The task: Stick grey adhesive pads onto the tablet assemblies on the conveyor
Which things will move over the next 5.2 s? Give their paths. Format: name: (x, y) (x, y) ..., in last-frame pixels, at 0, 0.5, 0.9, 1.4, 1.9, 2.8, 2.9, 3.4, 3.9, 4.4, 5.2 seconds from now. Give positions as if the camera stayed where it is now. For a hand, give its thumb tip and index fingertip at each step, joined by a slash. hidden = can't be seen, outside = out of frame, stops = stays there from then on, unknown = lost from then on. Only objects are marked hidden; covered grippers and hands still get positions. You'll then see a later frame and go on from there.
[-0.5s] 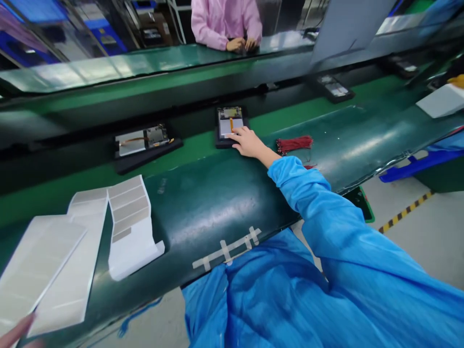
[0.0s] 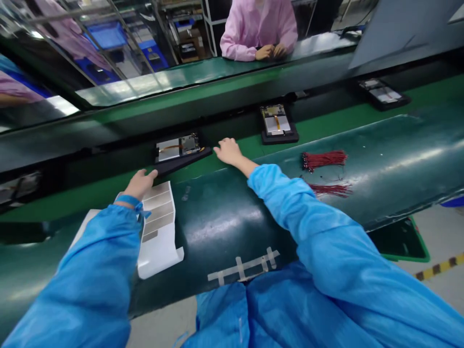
open tablet assembly on black foam tray: (179, 150) (180, 165) (225, 219) stops
thin wire with small connector: hidden hidden hidden (314, 197) (291, 217) (274, 220) (268, 225) (253, 245) (233, 260) (233, 260) (232, 255)
left hand: (162, 169)/(153, 171) (178, 189)/(171, 206) (259, 289)/(262, 274) unknown
right hand: (215, 149)/(219, 149) (217, 153)/(216, 150) (253, 174)/(243, 168) (315, 198)/(309, 197) (293, 213)/(289, 216) (274, 218)/(273, 219) (270, 222)/(270, 223) (254, 242)/(257, 240) (236, 258)/(240, 257) (235, 258)/(240, 259) (235, 250)/(237, 252)

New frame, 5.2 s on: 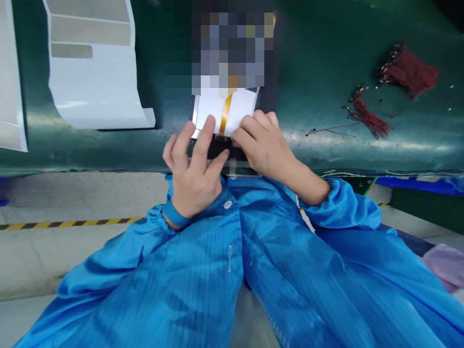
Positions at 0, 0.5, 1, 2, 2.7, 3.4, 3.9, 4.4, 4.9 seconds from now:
partly used backing sheet of grey adhesive pads: (93, 53) (93, 53) (93, 53) (119, 97) (92, 126) (68, 64) (51, 23) stops
small grey adhesive pad: (72, 50) (72, 50) (72, 50) (139, 125) (192, 114) (248, 103) (267, 125) (250, 116) (272, 135)
thin wire with small connector: (231, 141) (240, 139) stops
left hand: (224, 161)/(227, 152) (216, 157)/(224, 149) unknown
right hand: (235, 138)/(232, 144) (246, 135)/(241, 138) (304, 92)/(299, 92) (99, 141)/(104, 109) (70, 86)/(54, 84) (287, 102)/(283, 104) (291, 121)/(290, 132) (273, 108)/(270, 115) (290, 134)/(285, 140)

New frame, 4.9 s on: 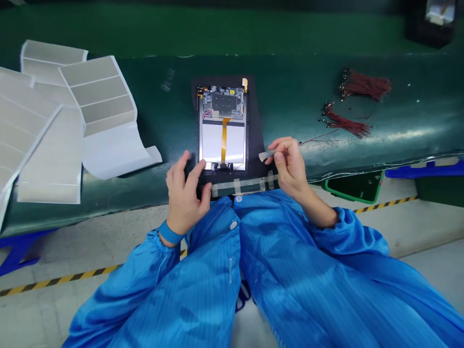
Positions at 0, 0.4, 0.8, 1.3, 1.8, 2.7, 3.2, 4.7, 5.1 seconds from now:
small grey adhesive pad: (266, 155) (268, 149) (261, 159) (235, 171) (232, 170) stops
left hand: (209, 186)/(207, 163) (218, 187)/(215, 171) (218, 189)/(214, 170) (217, 190)/(218, 174) (224, 189)/(230, 171) (220, 191)/(225, 171) (224, 189)/(228, 170) (225, 185)/(229, 173) (230, 184)/(232, 177)
right hand: (277, 153)/(275, 157) (275, 148)/(278, 152) (264, 154)/(272, 158) (242, 172)/(243, 174) (239, 169)/(241, 172) (237, 170)/(239, 172) (239, 171)/(240, 172) (250, 169)/(248, 171) (242, 171)/(242, 175)

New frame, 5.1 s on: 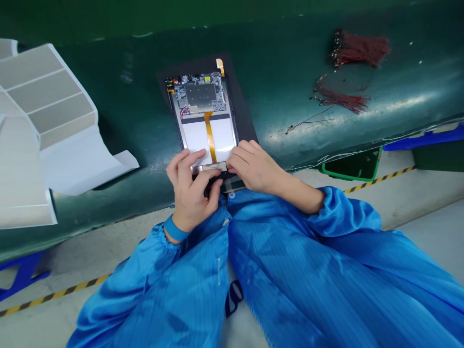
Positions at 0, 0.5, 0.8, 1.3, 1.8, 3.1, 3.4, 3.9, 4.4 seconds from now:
left hand: (218, 182)/(218, 174) (219, 180)/(220, 173) (219, 179)/(219, 172) (217, 177)/(216, 176) (216, 180)/(213, 179) (214, 182)/(212, 185) (212, 183)/(212, 186) (213, 184)/(212, 177) (215, 181)/(212, 176)
right hand: (229, 166)/(231, 170) (229, 164)/(229, 171) (232, 163)/(230, 171) (229, 170)/(229, 178) (220, 180)/(222, 186) (220, 181)/(222, 187) (218, 183)/(220, 188) (230, 173)/(231, 180) (226, 175)/(226, 179)

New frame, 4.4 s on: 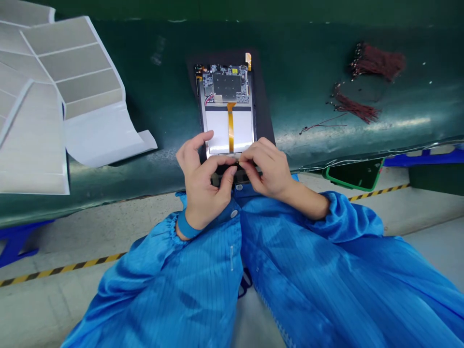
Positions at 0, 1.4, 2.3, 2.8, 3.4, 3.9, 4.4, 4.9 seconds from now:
left hand: (233, 168)/(230, 162) (229, 179)/(238, 169) (230, 176)/(231, 167) (237, 169)/(241, 163) (227, 173)/(244, 166) (226, 169)/(241, 165) (224, 173)/(241, 165) (218, 173)/(227, 156)
right hand: (245, 162)/(244, 167) (242, 161)/(244, 167) (244, 159)/(243, 163) (247, 158)/(242, 159) (250, 156)/(246, 160) (250, 156)/(246, 159) (274, 138)/(264, 139) (247, 170)/(236, 157)

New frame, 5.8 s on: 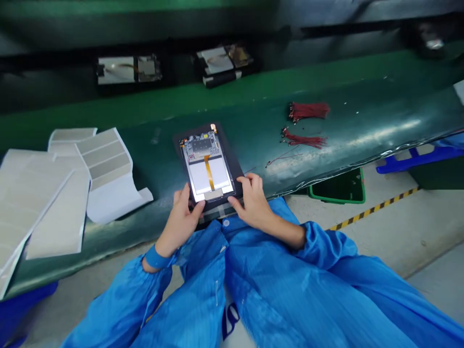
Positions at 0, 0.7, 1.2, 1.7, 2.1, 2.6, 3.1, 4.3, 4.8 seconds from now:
open tablet assembly on black foam tray: (208, 166) (235, 120) (317, 40) (324, 49) (324, 49) (324, 49) (324, 49) hidden hidden
open tablet assembly on taped black foam tray: (223, 62) (223, 62) (223, 62) (226, 61) (215, 121) (221, 152) stops
small grey adhesive pad: (213, 194) (245, 145) (316, 60) (327, 61) (327, 61) (327, 61) (327, 61) hidden hidden
thin wire with small connector: (281, 159) hidden hidden hidden hidden (274, 157) (274, 149) (258, 170) (235, 180)
left hand: (204, 199)/(195, 180) (225, 172)/(204, 138) unknown
right hand: (231, 195)/(238, 177) (269, 133)/(275, 131) (338, 51)/(345, 42) (251, 49)/(257, 52) (227, 95)/(229, 83) (269, 154)/(268, 155) (272, 150)/(270, 152) (257, 168)/(255, 175) (240, 179)/(239, 183)

